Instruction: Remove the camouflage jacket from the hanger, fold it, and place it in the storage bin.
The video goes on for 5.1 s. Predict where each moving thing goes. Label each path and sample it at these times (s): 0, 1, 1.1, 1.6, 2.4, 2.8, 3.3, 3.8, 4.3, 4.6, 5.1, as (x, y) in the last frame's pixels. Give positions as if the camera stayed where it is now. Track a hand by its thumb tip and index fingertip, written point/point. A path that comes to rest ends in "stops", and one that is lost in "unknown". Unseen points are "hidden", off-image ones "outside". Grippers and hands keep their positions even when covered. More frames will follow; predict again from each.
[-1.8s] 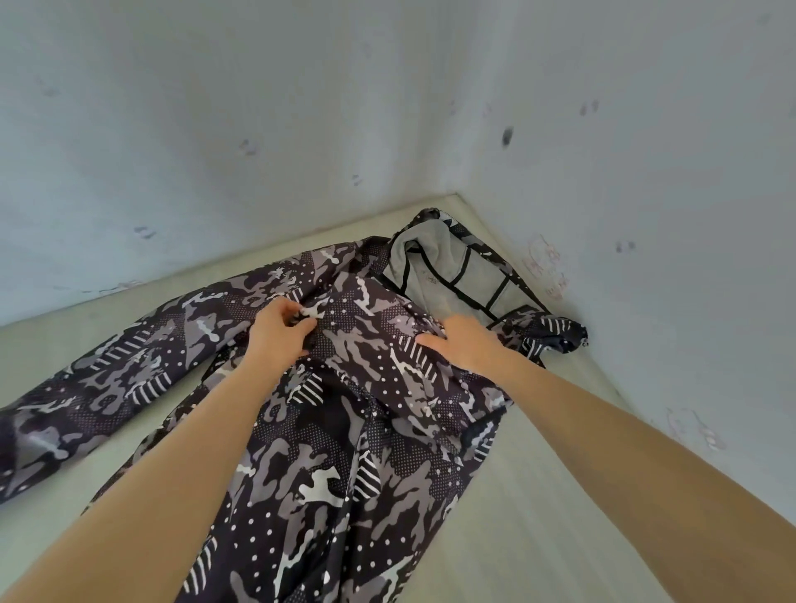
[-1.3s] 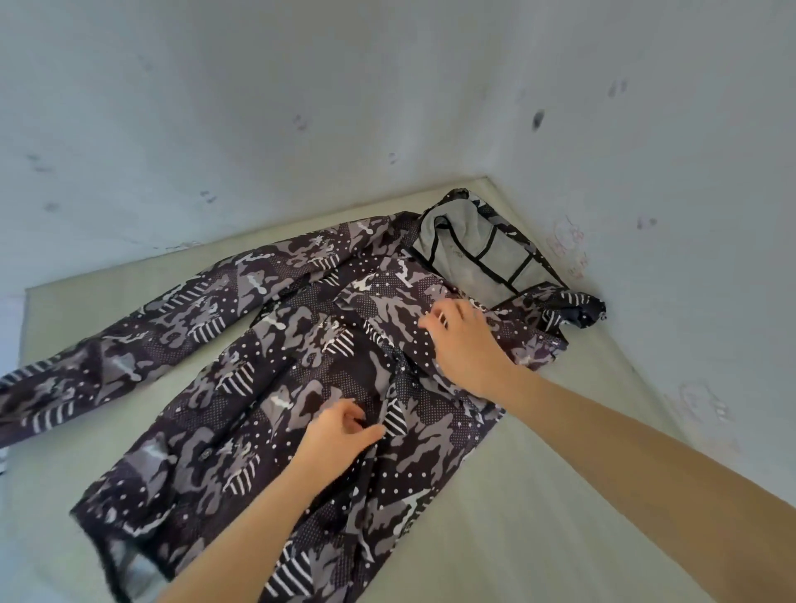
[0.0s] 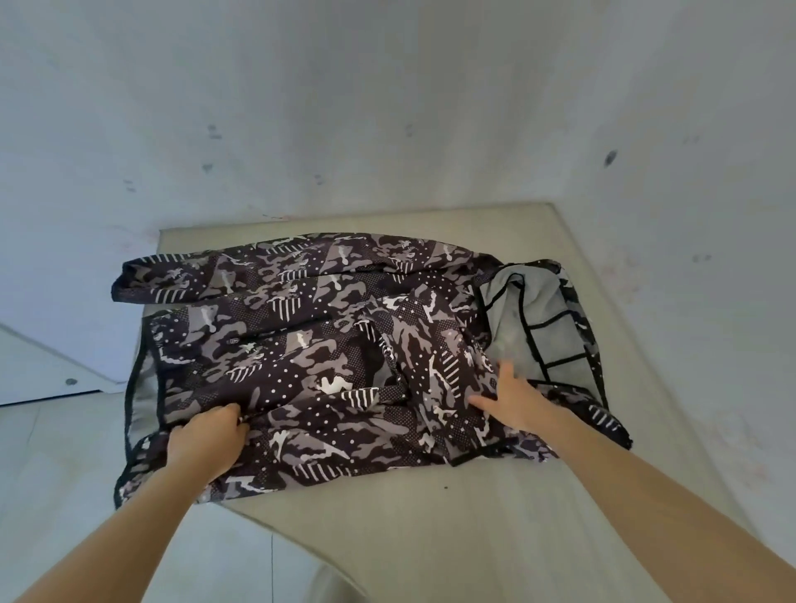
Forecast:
camouflage hooded jacket: (361, 361) (395, 370) (399, 366) (404, 370) (413, 354) (407, 354) (419, 342) (415, 393) (413, 403) (402, 399) (378, 407)
left hand: (244, 416)/(238, 422) (435, 328)/(435, 323) (437, 318)/(438, 313) (431, 343)/(419, 315) (355, 261)/(351, 264) (389, 279)/(375, 281) (382, 269)/(378, 262) (354, 363)/(386, 349) (284, 355)/(311, 316) (271, 329)/(288, 301) (205, 378)/(247, 327)
right hand: (469, 397)/(500, 367) (499, 366)/(491, 364) (501, 360)/(496, 364) (523, 430)/(521, 429) (533, 272)/(537, 283) (495, 277)/(501, 275) (547, 302)/(526, 294) (560, 404)/(543, 389) (530, 383)/(519, 366) (417, 347)/(399, 339) (380, 376)/(366, 364)

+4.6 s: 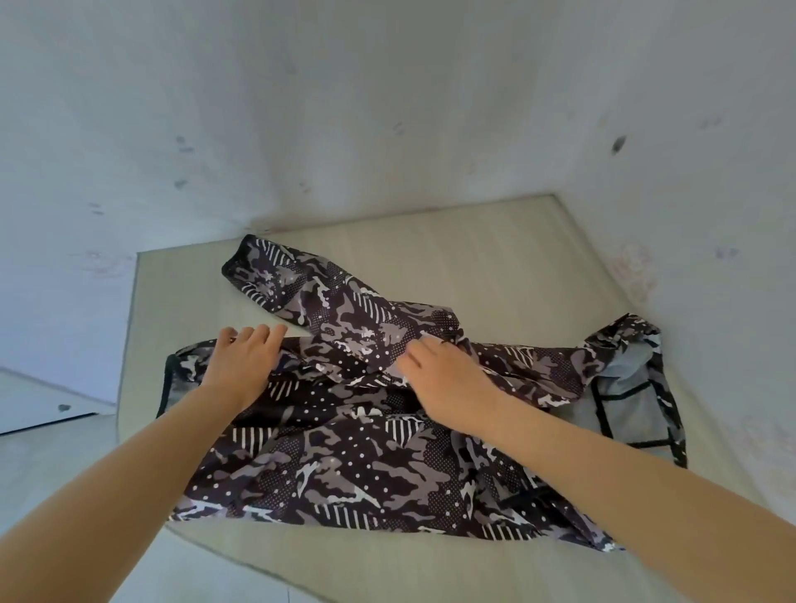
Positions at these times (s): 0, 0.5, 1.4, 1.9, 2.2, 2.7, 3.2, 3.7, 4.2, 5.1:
camouflage hooded jacket: (410, 429) (385, 437) (400, 437) (413, 456) (419, 475) (425, 491) (428, 499) (444, 493) (441, 496) (462, 404)
left hand: (263, 360)/(279, 326) (195, 419)/(237, 359) (318, 353)/(304, 364) (319, 362)/(319, 342) (337, 435)/(293, 400) (313, 440)/(252, 417) (272, 388)/(243, 351) (387, 502)/(463, 496) (378, 489)/(416, 430) (425, 479)/(438, 429)
right hand: (424, 373)/(403, 364) (385, 404)/(368, 392) (416, 390)/(428, 392) (475, 444)/(469, 431) (462, 489)/(457, 467) (479, 470)/(472, 431) (451, 493)/(396, 464) (543, 452)/(519, 442) (496, 558)/(498, 517) (495, 383)/(476, 346)

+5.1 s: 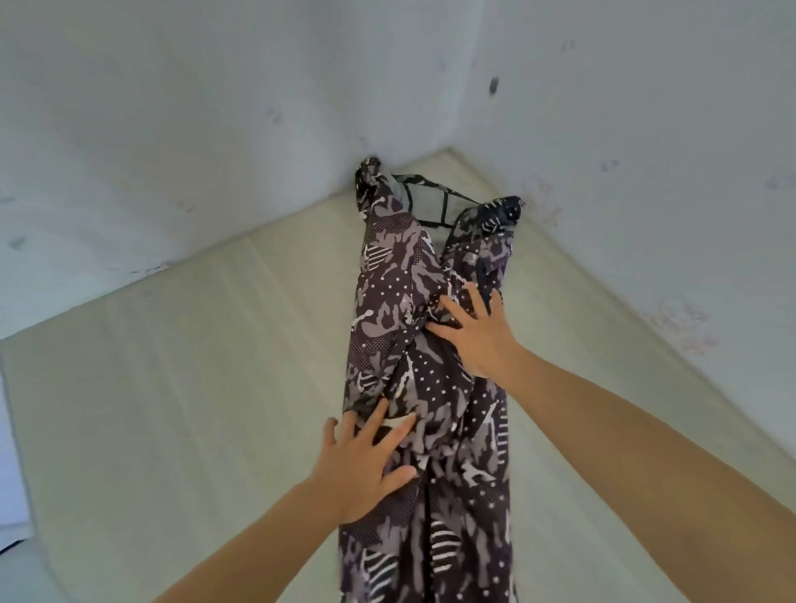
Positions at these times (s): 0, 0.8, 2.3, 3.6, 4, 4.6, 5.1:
camouflage hooded jacket: (429, 379) (430, 412) (447, 363) (441, 355) (449, 356) (451, 414) (449, 410)
left hand: (418, 466)/(414, 412) (357, 474)/(394, 420) (363, 376)/(356, 424) (357, 414)/(390, 357) (362, 398)/(367, 387) (377, 411)/(373, 429) (375, 408)/(367, 404)
right hand: (452, 347)/(424, 318) (511, 491)/(454, 438) (521, 399)/(511, 395) (508, 423)/(497, 373) (523, 431)/(518, 431) (529, 435)/(533, 452) (551, 424)/(547, 423)

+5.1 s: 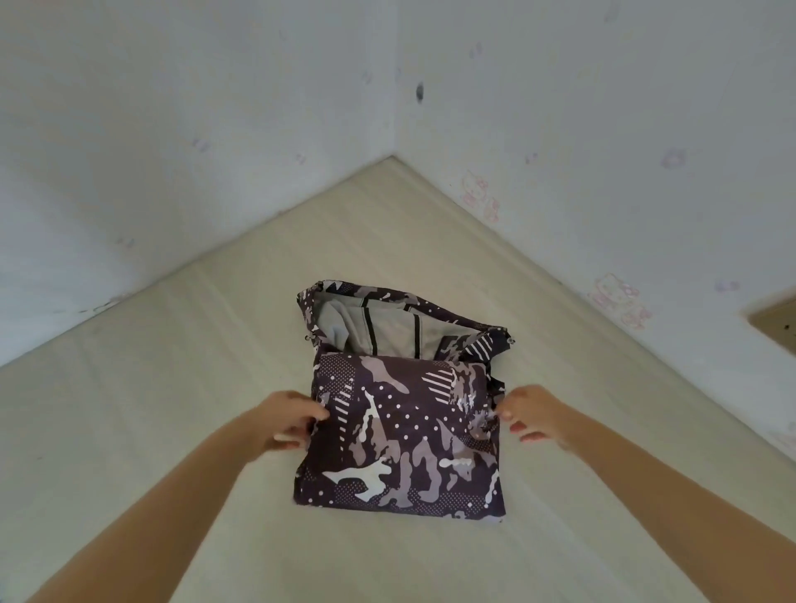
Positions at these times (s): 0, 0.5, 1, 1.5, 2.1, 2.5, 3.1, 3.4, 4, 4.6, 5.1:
camouflage hooded jacket: (402, 410) (400, 402) (405, 324) (405, 362) (406, 326) (402, 346) (404, 346) (399, 380) (402, 384) (404, 399) (476, 453)
left hand: (328, 417)/(322, 415) (322, 299)/(331, 319) (321, 230)/(350, 243) (366, 254)/(369, 280) (348, 224)/(346, 210) (346, 267)/(368, 246) (351, 255)/(369, 202) (337, 375)/(394, 331) (383, 413)/(338, 332) (382, 412)/(345, 368) (450, 443)/(417, 431)
right hand: (500, 411)/(498, 411) (493, 324)/(483, 349) (495, 276)/(491, 273) (452, 264)/(459, 289) (465, 254)/(453, 241) (465, 323)/(440, 260) (465, 278)/(465, 261) (500, 355)/(482, 341) (443, 375)/(486, 351) (430, 403)/(457, 423) (531, 472)/(517, 470)

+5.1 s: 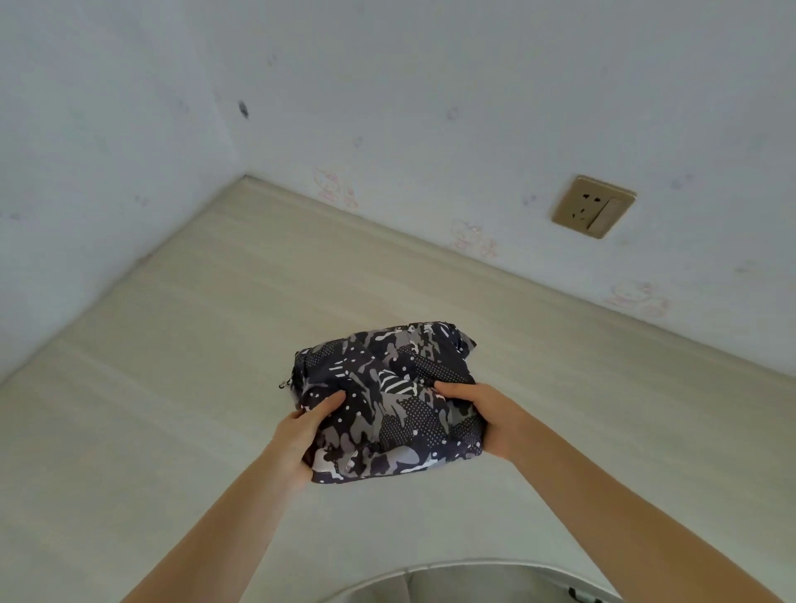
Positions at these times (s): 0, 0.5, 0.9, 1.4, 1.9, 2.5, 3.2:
camouflage hooded jacket: (386, 400) (707, 564) outside outside outside outside outside
left hand: (354, 399)/(336, 407) (668, 547)/(616, 515) outside outside outside outside outside
right hand: (430, 395)/(425, 402) outside/(754, 592) outside outside outside outside outside

